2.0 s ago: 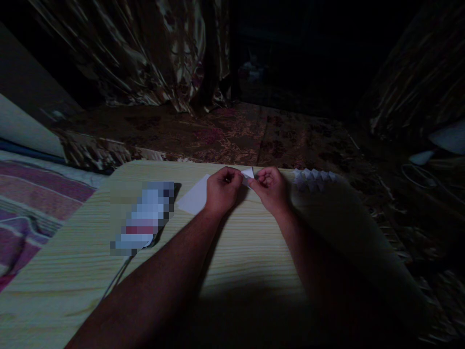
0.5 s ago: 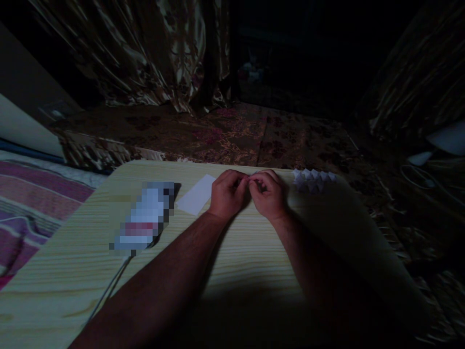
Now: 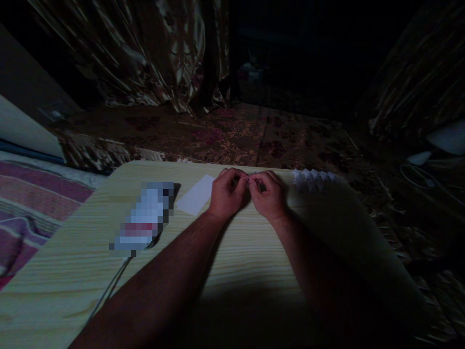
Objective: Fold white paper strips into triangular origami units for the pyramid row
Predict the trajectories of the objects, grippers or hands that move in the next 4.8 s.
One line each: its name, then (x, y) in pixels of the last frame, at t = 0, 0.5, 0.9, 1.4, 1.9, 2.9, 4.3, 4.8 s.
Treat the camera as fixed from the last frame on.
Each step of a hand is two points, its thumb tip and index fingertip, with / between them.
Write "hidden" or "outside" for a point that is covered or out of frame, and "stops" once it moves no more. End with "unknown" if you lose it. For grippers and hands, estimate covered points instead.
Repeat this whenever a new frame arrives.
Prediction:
small folded white paper: (249, 176) (249, 187) (248, 189) (246, 191) stops

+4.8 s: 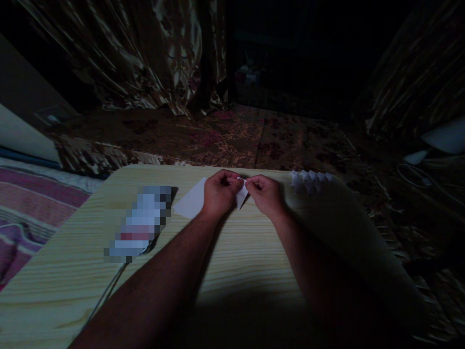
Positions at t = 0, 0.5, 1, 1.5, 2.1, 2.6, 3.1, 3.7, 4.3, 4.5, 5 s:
left hand: (243, 181)/(239, 179) (243, 180)/(239, 179) (245, 182)/(242, 182) (242, 183)/(240, 184) (247, 184)/(242, 187) (246, 185)/(239, 188) (245, 185)/(241, 188) stops

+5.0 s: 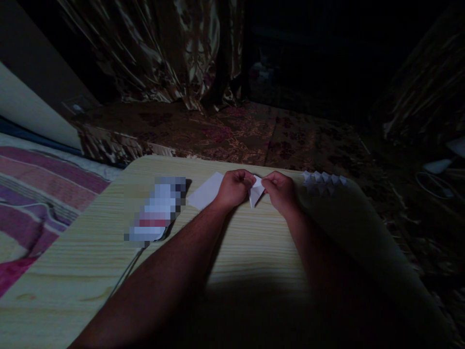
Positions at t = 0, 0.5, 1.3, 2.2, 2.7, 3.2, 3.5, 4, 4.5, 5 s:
small folded white paper: (256, 191) (256, 191) (256, 194) (251, 176) (257, 179) (257, 178) (258, 178) (259, 181) (260, 180) (261, 177)
left hand: (257, 179)/(255, 183) (262, 185)/(259, 178) (255, 180)/(257, 181) (249, 178)/(246, 164) (253, 182)/(255, 170) (254, 182)/(255, 170) (255, 183)/(257, 172) (254, 179)/(256, 173) (254, 178)/(254, 176) (256, 178)/(255, 178)
right hand: (263, 180)/(263, 183) (263, 181)/(263, 183) (262, 183)/(263, 185) (258, 179)/(263, 171) (268, 175)/(266, 177) (267, 174)/(268, 176) (268, 173)/(270, 176) (271, 175)/(271, 174) (272, 177)/(270, 172) (266, 175)/(267, 179)

